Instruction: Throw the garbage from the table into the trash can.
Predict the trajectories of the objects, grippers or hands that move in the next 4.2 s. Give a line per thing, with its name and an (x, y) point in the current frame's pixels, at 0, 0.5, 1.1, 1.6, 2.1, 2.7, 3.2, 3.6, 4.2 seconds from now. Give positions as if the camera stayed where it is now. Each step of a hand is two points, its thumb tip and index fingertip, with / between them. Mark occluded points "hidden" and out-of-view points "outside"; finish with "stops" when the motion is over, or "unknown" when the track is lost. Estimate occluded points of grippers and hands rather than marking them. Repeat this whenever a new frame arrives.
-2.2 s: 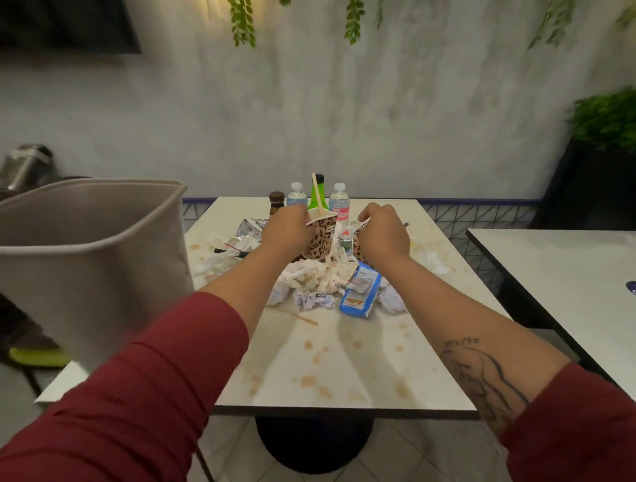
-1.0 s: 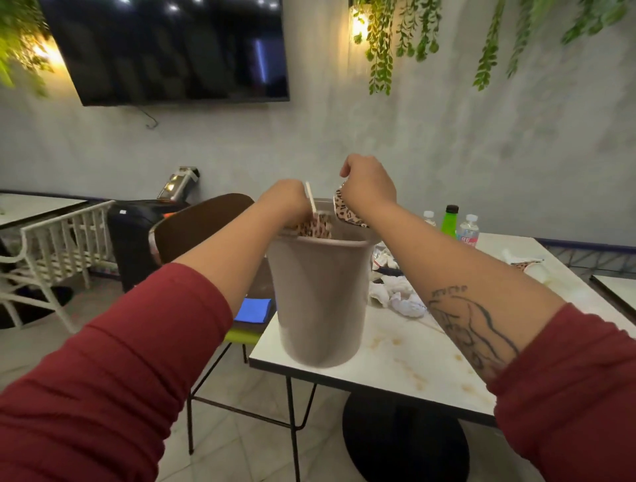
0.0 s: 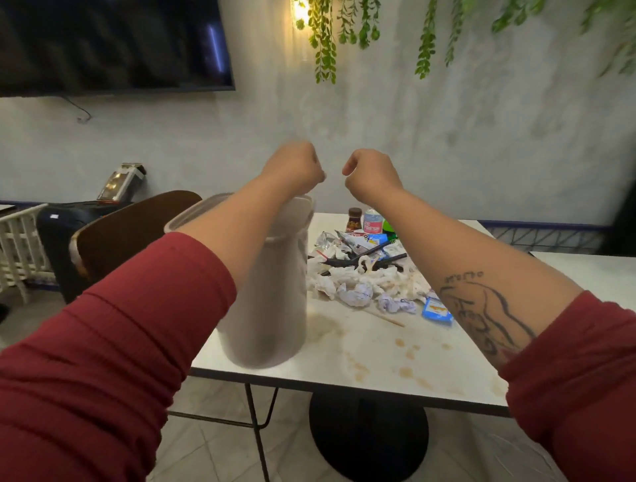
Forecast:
blue snack wrapper: (437, 310) (437, 310) (434, 298) (436, 296) (434, 289) (455, 267) (448, 267) (455, 267) (470, 269)
clear plastic wrapper: hidden hidden hidden hidden hidden (433, 266) (433, 268) (428, 276) (416, 262)
left hand: (321, 172)/(315, 173) (408, 224)/(408, 227) (420, 289)/(426, 289) (406, 290)/(408, 287) (409, 288)/(410, 283) (449, 266)/(430, 255) (452, 269)/(431, 273) (438, 277)/(426, 270) (429, 266)/(414, 265)
right hand: (359, 176)/(345, 170) (435, 245)/(430, 240) (437, 321)/(434, 288) (436, 313)/(436, 302) (455, 283)/(448, 281) (473, 269)/(462, 264) (467, 267)/(458, 263) (479, 257)/(468, 255) (468, 229)/(487, 235)

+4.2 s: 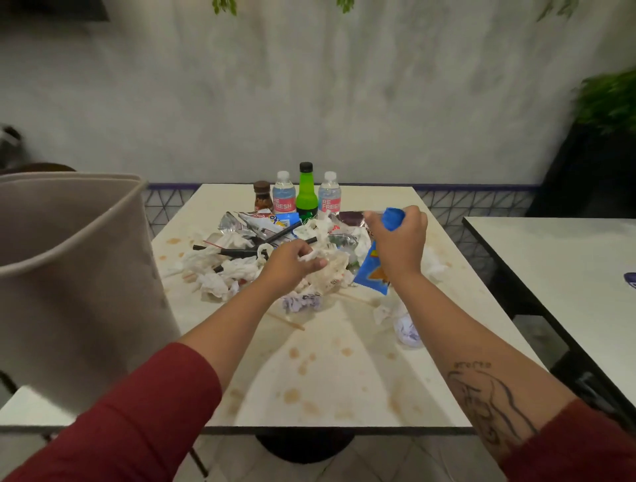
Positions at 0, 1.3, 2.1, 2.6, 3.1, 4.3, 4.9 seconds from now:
blue snack wrapper: (379, 256) outside hidden hidden hidden hidden hidden
clear plastic wrapper: (310, 255) outside hidden hidden hidden hidden hidden
wooden stirrer: (284, 321) (284, 321) (284, 321) (284, 321) (284, 321) (294, 324) (301, 306)
wooden stirrer: (355, 298) (355, 298) (355, 298) (355, 298) (355, 298) (340, 300) (340, 267)
left hand: (327, 259)/(307, 259) outside (9, 205)/(8, 214) (164, 126)/(164, 134) (308, 257)/(309, 255) (286, 317)/(289, 320) (299, 291)/(304, 295)
right hand: (369, 212)/(391, 219) outside (38, 195)/(76, 190) (187, 139)/(189, 143) (349, 234)/(346, 235) (356, 294)/(354, 290) (352, 270)/(348, 273)

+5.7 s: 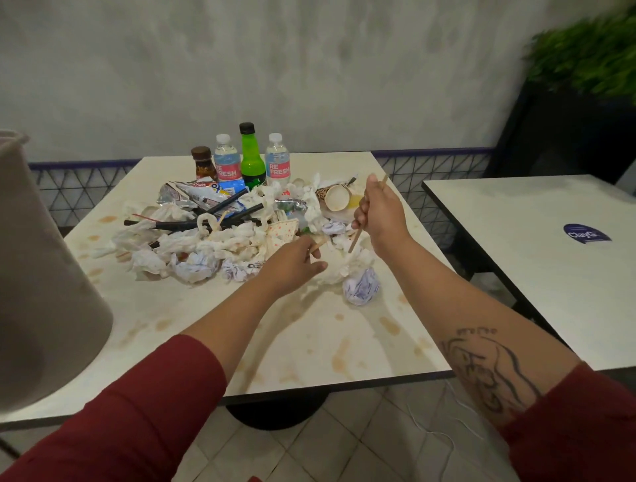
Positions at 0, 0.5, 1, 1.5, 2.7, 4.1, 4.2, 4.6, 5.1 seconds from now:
wooden stirrer: (368, 215) (367, 241) hidden hidden outside hidden hidden hidden hidden
crumpled bluish paper ball: (361, 286) (361, 286) (350, 286) hidden outside hidden hidden hidden hidden
thin white tissue scrap: (333, 274) (348, 271) (314, 237) (259, 218) outside hidden hidden hidden hidden
left hand: (325, 261)/(316, 256) (340, 275)/(340, 267) (311, 241)/(307, 234) (260, 214)/(253, 210) outside (157, 146)/(165, 152) (157, 176)/(168, 180) (154, 221)/(152, 210) (140, 219)/(106, 221)
right hand: (370, 176)/(364, 195) (341, 255)/(361, 248) (340, 291)/(348, 264) (288, 238)/(295, 225) outside (188, 169)/(191, 176) (193, 187)/(199, 193) (178, 206)/(182, 208) (141, 197)/(145, 191)

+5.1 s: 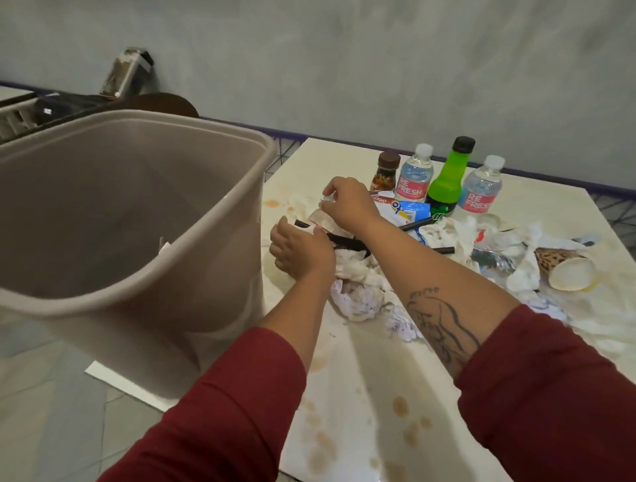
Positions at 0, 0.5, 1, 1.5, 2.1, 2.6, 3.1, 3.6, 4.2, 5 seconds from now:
thick black straw: (336, 238) (332, 237) (345, 231) (381, 213) (461, 71) outside (34, 167) (67, 188) (96, 206) (96, 206)
crumpled white napkin: (322, 218) (302, 204) (324, 183) (391, 142) (441, 22) outside hidden hidden hidden hidden
left hand: (314, 226)/(282, 218) (295, 224)/(287, 214) (303, 202)/(303, 200) (349, 146)/(350, 131) outside unknown
right hand: (320, 201)/(324, 193) (301, 210)/(316, 198) (325, 194)/(336, 181) (391, 160)/(406, 146) (432, 54)/(452, 34) outside (93, 153)/(154, 146) (159, 69)/(169, 77) (440, 180)/(442, 195) (431, 254)/(425, 254)

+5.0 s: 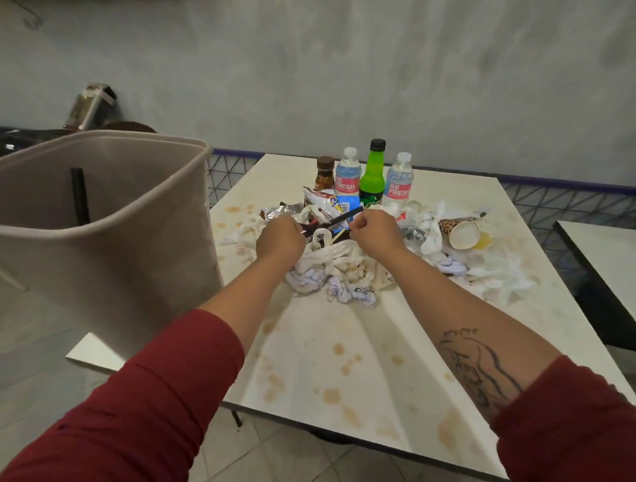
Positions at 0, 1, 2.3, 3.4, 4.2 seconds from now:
thick black straw: (334, 221) (337, 227) (323, 206) (208, 4) (137, 117)
thick black straw: (310, 228) (310, 224) (349, 155) (199, 34) (83, 116)
left hand: (294, 235)/(298, 234) (306, 238)/(305, 235) (301, 222)/(300, 223) (171, 38)/(183, 44) (87, 156)/(94, 162)
right hand: (356, 229)/(351, 230) (347, 226)/(347, 218) (345, 170)/(350, 169) outside (75, 123)/(67, 135)

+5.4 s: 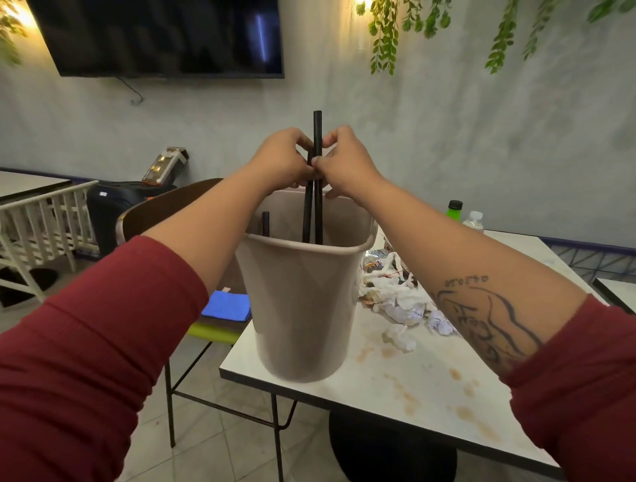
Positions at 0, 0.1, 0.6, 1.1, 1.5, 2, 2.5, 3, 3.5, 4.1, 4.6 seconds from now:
thick black straw: (308, 199) (308, 198) (307, 177) (304, 215) (302, 234) (305, 215) stops
thick black straw: (318, 177) (326, 178) (328, 185) (323, 220) (332, 227) (349, 209) stops
twisted white tissue strip: (422, 277) (422, 277) (422, 277) (422, 277) (422, 277) (422, 277) (422, 277) (423, 282) (423, 287) (438, 264) (431, 267)
left hand: (318, 174)/(312, 150) (315, 170)/(309, 148) (301, 129)/(295, 103) (302, 188)/(312, 180) (304, 221)/(306, 213) (338, 162)/(334, 151) (458, 181)/(453, 178) (430, 267)/(425, 263) (426, 302)/(417, 284) (441, 260)/(434, 259) (414, 242)/(428, 257)
right hand: (316, 160)/(323, 143) (326, 161)/(333, 117) (333, 171)/(328, 115) (330, 199)/(318, 191) (340, 201)/(334, 199) (366, 179)/(365, 171) (455, 206)/(449, 206) (448, 275)/(437, 269) (444, 291)/(428, 278) (440, 266)/(443, 263) (441, 268)/(444, 259)

